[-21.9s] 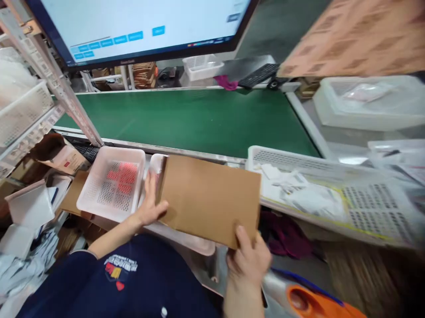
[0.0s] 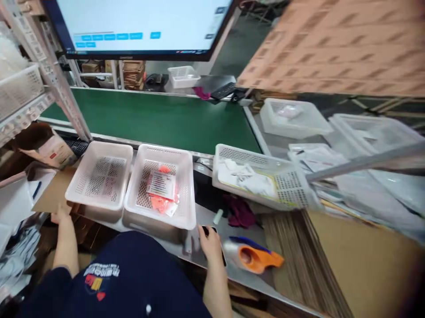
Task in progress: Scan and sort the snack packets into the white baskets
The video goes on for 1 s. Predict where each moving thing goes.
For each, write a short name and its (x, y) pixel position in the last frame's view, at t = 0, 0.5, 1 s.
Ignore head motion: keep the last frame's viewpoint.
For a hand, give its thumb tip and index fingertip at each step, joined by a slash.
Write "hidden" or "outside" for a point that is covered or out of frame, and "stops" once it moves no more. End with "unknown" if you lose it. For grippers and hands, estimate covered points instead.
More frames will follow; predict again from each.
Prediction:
flat brown cardboard piece: hidden (145, 172) (159, 181)
right hand: (199, 225)/(201, 225) (199, 209)/(200, 206) (207, 208)/(203, 206)

